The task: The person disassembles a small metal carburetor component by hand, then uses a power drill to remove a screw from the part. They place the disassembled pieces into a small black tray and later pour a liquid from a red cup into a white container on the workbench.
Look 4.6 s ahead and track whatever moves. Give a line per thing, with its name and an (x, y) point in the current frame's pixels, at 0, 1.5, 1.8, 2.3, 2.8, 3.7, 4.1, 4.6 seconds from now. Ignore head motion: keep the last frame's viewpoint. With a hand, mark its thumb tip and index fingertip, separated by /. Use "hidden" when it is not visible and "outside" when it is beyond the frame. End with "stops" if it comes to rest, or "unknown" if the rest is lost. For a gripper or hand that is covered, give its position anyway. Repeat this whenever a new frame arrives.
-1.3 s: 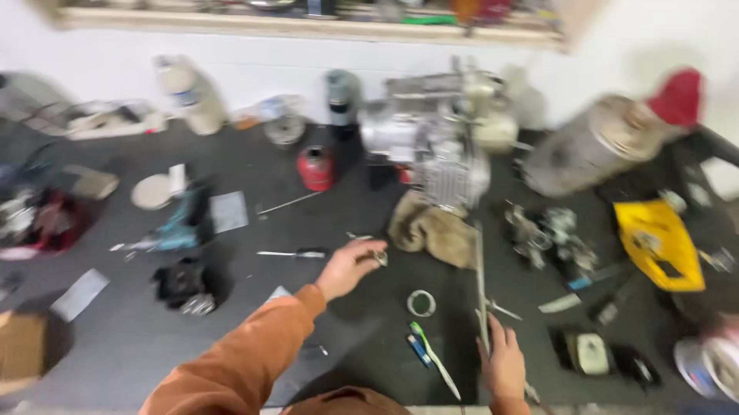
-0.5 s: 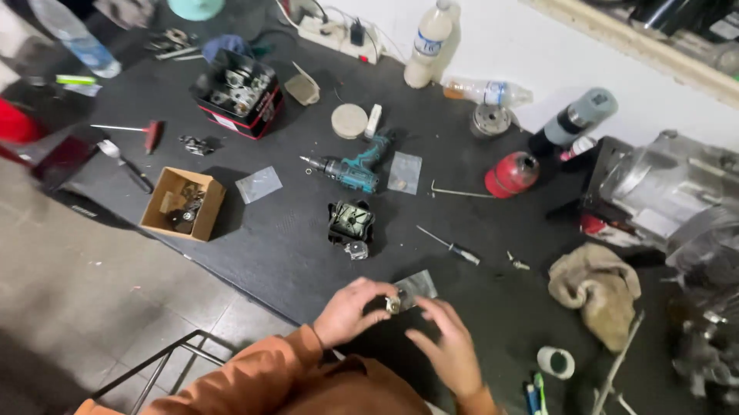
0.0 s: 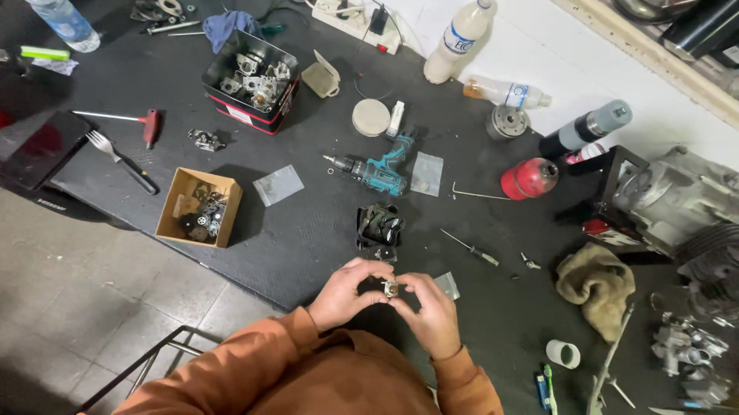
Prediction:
small metal carburetor: (390, 288) (429, 283) (429, 290) (433, 290) (438, 290) stops
left hand: (384, 298)/(388, 270) (411, 286)/(402, 268) (415, 296)/(407, 278) (418, 296)/(409, 279) (420, 298)/(414, 279) (423, 298)/(417, 279) (426, 294)/(419, 272) (426, 296)/(424, 276)
right hand: (392, 301)/(400, 280) (442, 296)/(453, 279) (438, 310)/(456, 288) (442, 310)/(460, 288) (446, 309)/(463, 287) (450, 310)/(466, 291) (454, 305)/(467, 291) (455, 304)/(467, 291)

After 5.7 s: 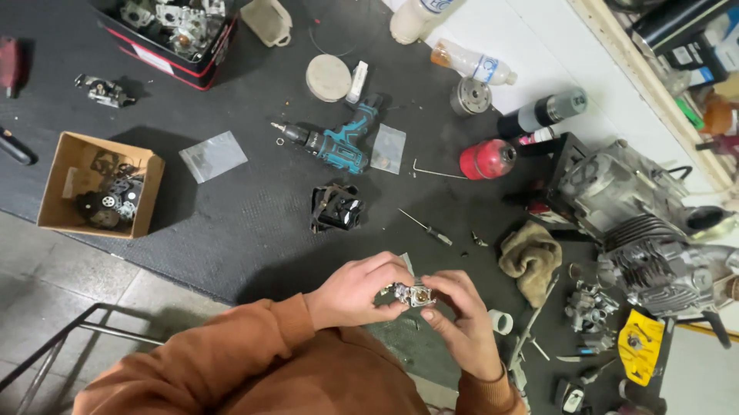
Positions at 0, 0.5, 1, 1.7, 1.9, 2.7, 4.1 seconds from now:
small metal carburetor: (412, 295) (412, 299) (414, 300) (410, 297) (410, 296) (410, 293) (437, 324)
left hand: (402, 305)/(406, 285) (400, 314)/(407, 290) (403, 315)/(411, 292) (400, 312)/(410, 288) (400, 311)/(408, 286) (400, 309)/(411, 284) (430, 337)/(436, 316)
right hand: (424, 314)/(426, 282) (432, 317)/(439, 298) (432, 314)/(438, 303) (425, 318)/(433, 306) (427, 330)/(436, 308) (418, 346)/(439, 306) (441, 322)/(443, 319)

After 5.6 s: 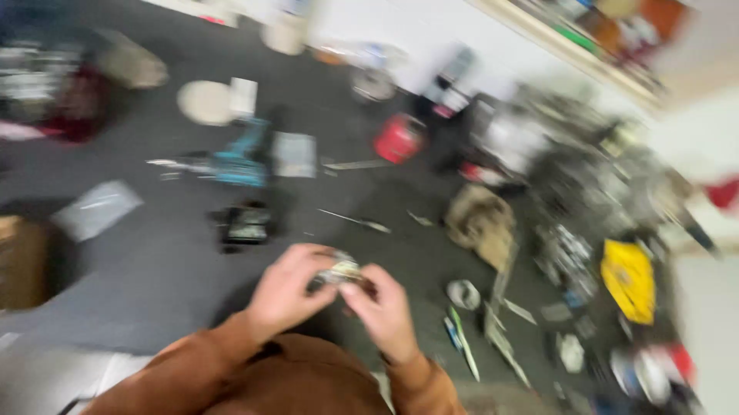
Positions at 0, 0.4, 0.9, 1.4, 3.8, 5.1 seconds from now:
small metal carburetor: (342, 272) (333, 261) (328, 272) (324, 282) (169, 354) (196, 348)
teal cordless drill: (231, 166) (231, 166) (231, 166) (231, 166) hidden (428, 293)
right hand: (347, 286)/(350, 287) (401, 342)/(409, 342) (438, 364)/(439, 358) (503, 328)/(500, 325) unknown

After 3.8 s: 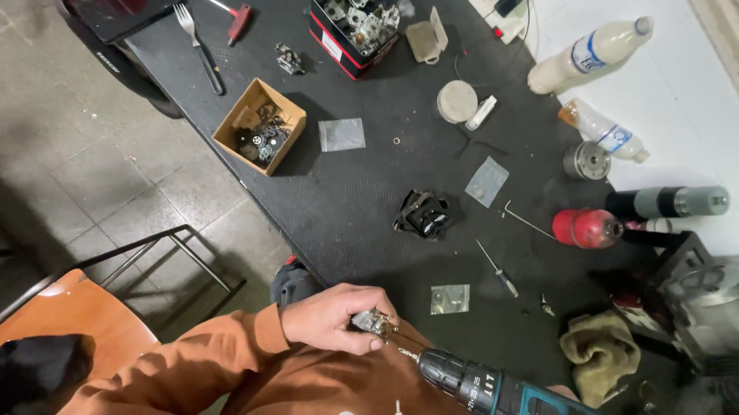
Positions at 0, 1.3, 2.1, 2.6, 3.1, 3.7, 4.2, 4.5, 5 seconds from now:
small metal carburetor: (372, 323) (386, 334) (389, 333) (391, 326) (390, 329) (391, 330) stops
left hand: (378, 346)/(389, 324) (386, 359)/(395, 334) (388, 358)/(397, 331) (388, 352)/(400, 322) (387, 353)/(398, 325) (387, 357)/(399, 329) stops

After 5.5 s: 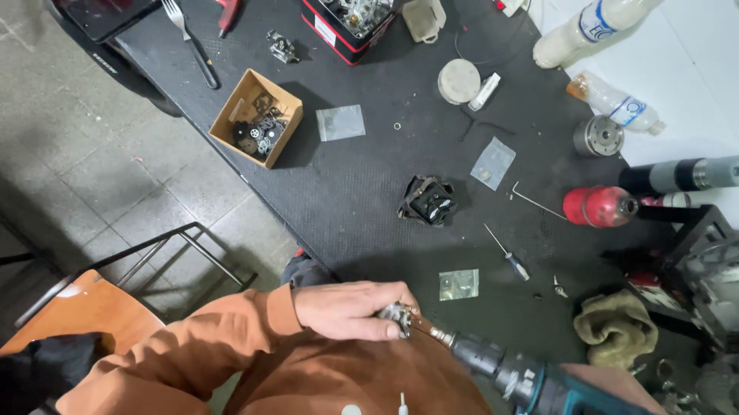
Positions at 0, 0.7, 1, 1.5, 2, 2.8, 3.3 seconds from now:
small metal carburetor: (397, 317) (405, 339) (405, 338) (405, 341) (405, 343) stops
teal cordless drill: (554, 392) (541, 399) (540, 403) (535, 403) stops
left hand: (396, 337)/(411, 318) (400, 356)/(407, 332) (399, 356)/(401, 330) (400, 360)/(405, 333) (401, 358)/(403, 336) stops
right hand: (595, 406)/(567, 374) (504, 385)/(493, 368) (486, 400)/(478, 382) (482, 378)/(476, 362) (486, 383)/(483, 370) (542, 400)/(525, 379) (538, 400)/(524, 383)

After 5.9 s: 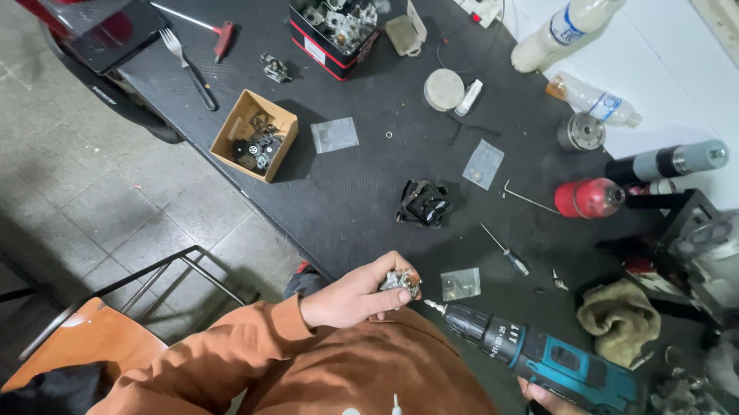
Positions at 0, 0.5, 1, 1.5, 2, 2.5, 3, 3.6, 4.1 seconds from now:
small metal carburetor: (401, 284) (405, 295) (409, 317) (405, 331) (405, 332) (406, 334) stops
teal cordless drill: hidden hidden hidden (523, 388) (522, 393) (524, 396) (527, 402) outside (530, 397)
left hand: (408, 293)/(413, 284) (410, 310)/(414, 292) (405, 329)/(414, 305) (403, 346)/(407, 321) (405, 350)/(407, 323) (408, 351)/(408, 323) (407, 351)/(407, 326) (408, 350)/(413, 326) (411, 350)/(416, 330)

